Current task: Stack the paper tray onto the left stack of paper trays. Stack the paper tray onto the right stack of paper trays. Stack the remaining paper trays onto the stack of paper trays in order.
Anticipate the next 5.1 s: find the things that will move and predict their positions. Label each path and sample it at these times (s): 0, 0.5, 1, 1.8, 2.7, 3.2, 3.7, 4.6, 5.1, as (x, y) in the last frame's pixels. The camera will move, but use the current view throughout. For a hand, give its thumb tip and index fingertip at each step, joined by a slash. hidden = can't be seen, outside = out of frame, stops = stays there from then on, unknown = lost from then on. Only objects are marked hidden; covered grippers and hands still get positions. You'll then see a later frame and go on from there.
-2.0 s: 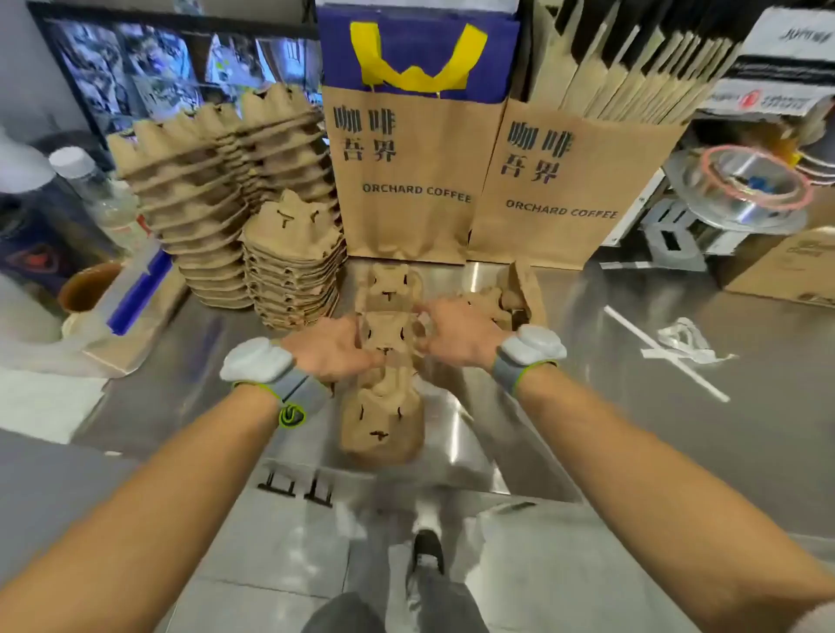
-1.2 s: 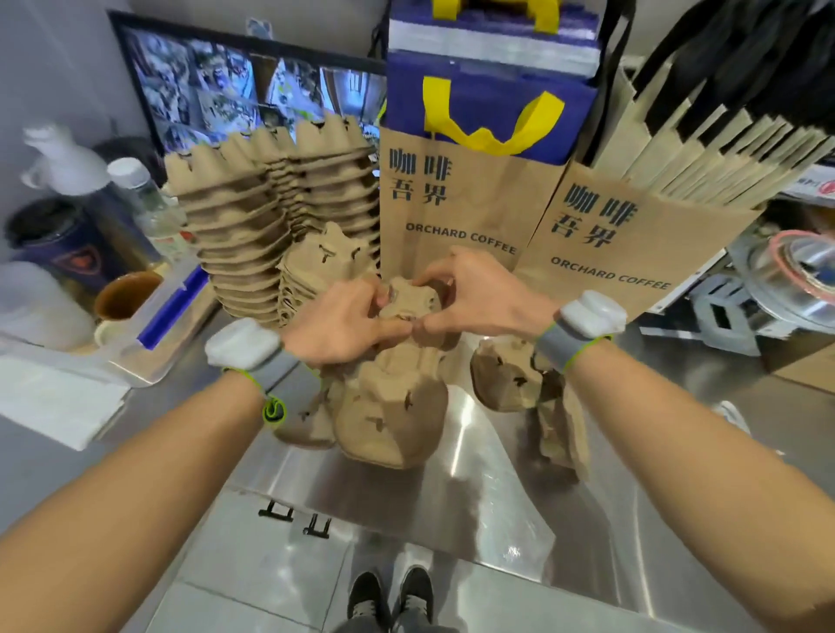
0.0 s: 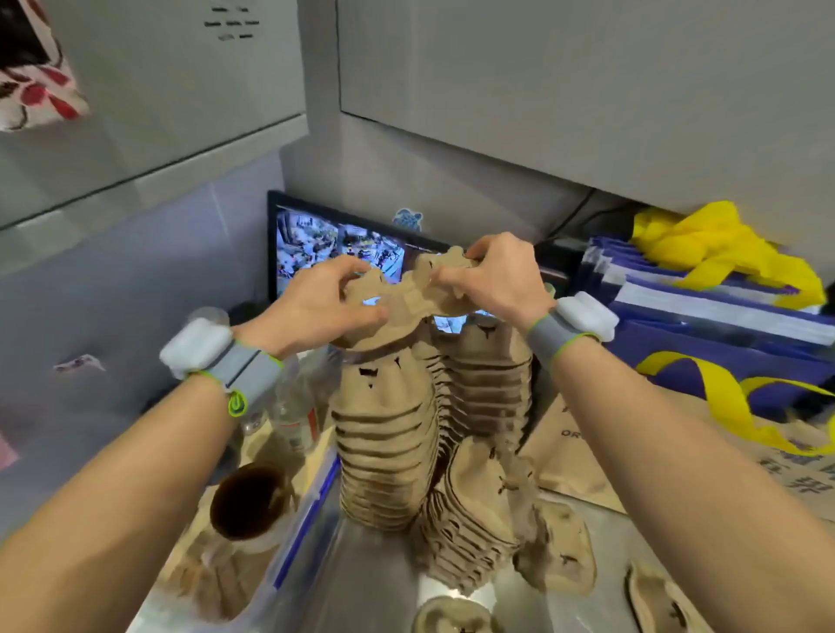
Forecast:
two-cup brown paper tray: (407, 298) (415, 337) (476, 375) hidden hidden (389, 356) stops
two-cup brown paper tray: (659, 603) (659, 603) (659, 603) outside (498, 341) (447, 294) (454, 325) stops
single-cup brown paper tray: (454, 617) (454, 617) (454, 617) (454, 617) (454, 617) (454, 617) (454, 617) (454, 617) outside
left hand: (391, 312)/(376, 269) (420, 360)/(372, 348) (587, 405)/(557, 343) (710, 599)/(729, 533) (448, 337)/(436, 258) (393, 275)/(394, 280) (405, 299)/(378, 329) (484, 632)/(475, 590) outside
right hand: (434, 269)/(468, 269) (409, 318)/(417, 313) (570, 348)/(562, 334) outside (575, 423)/(573, 411) (522, 290)/(523, 288) (525, 328)/(531, 326) (559, 628)/(551, 591) outside

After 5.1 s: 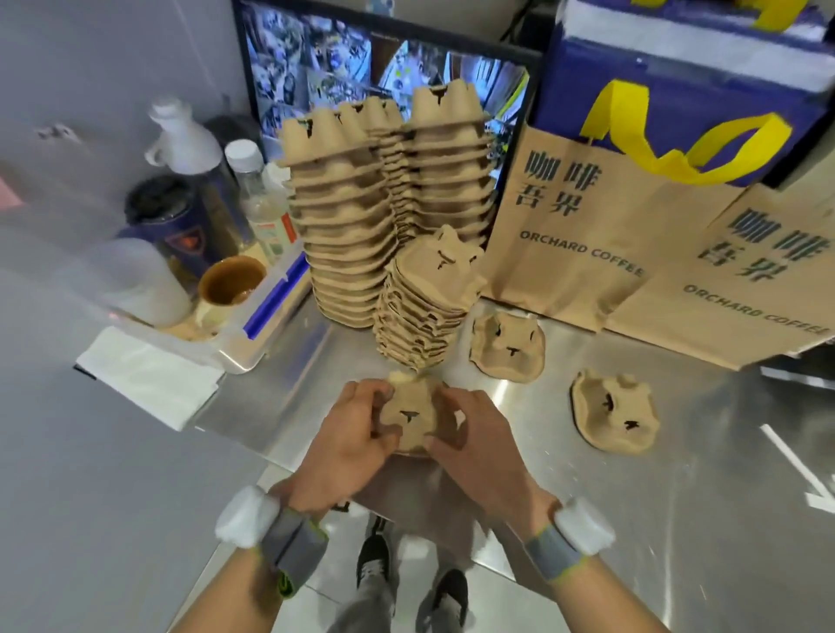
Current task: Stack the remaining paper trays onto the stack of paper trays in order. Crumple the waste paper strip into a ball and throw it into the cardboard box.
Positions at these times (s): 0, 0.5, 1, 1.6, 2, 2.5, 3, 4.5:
single-cup brown paper tray: (412, 412) (465, 229) (448, 263) (448, 262) hidden hidden hidden hidden
single-cup brown paper tray: (508, 346) (508, 346) (508, 346) (520, 319) (440, 234) (449, 251) (444, 255) hidden
single-cup brown paper tray: (614, 411) (614, 411) (614, 411) (614, 411) (614, 411) (614, 411) (579, 341) hidden
left hand: (399, 433)/(395, 391) (435, 240)/(446, 193) (427, 261)/(438, 226) (426, 269)/(431, 223) (434, 282)/(401, 234) (437, 296)/(406, 236) (437, 293)/(402, 236) (738, 505)/(744, 500)
right hand: (424, 435)/(433, 382) (471, 262)/(486, 228) (458, 294)/(462, 278) (517, 339)/(540, 300) (435, 242)/(470, 199) (471, 262)/(503, 221) (568, 369)/(612, 323) outside

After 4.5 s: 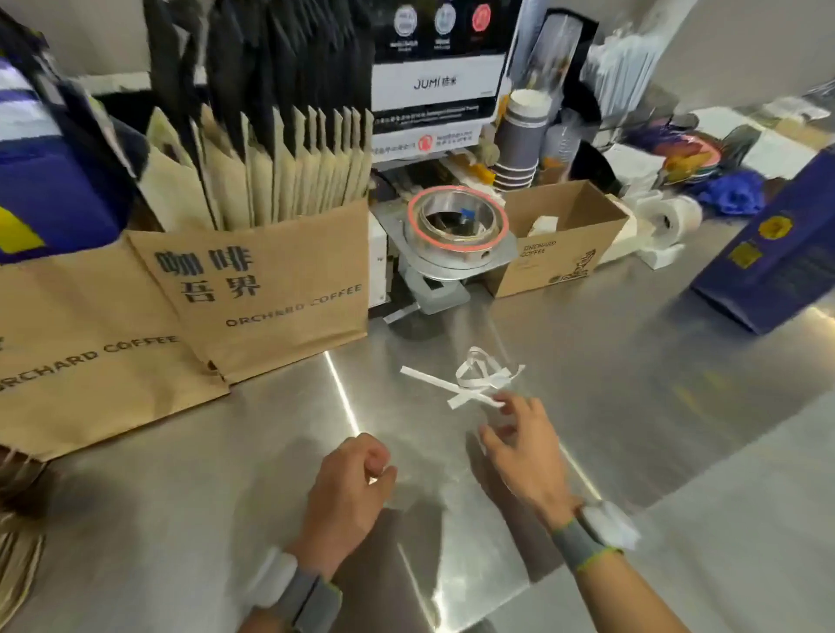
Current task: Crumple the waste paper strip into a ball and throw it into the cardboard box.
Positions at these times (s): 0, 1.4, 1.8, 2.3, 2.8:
white waste paper strips: (472, 381) (465, 367) (544, 275) (550, 163) (534, 212)
left hand: (392, 473)/(389, 469) (463, 360)/(465, 352) (541, 275)/(546, 262) (546, 170)/(547, 158) (532, 213)/(522, 199)
right hand: (481, 431)/(488, 401) (465, 372)/(463, 362) (543, 278)/(548, 269) (553, 175)/(557, 163) (539, 218)/(516, 203)

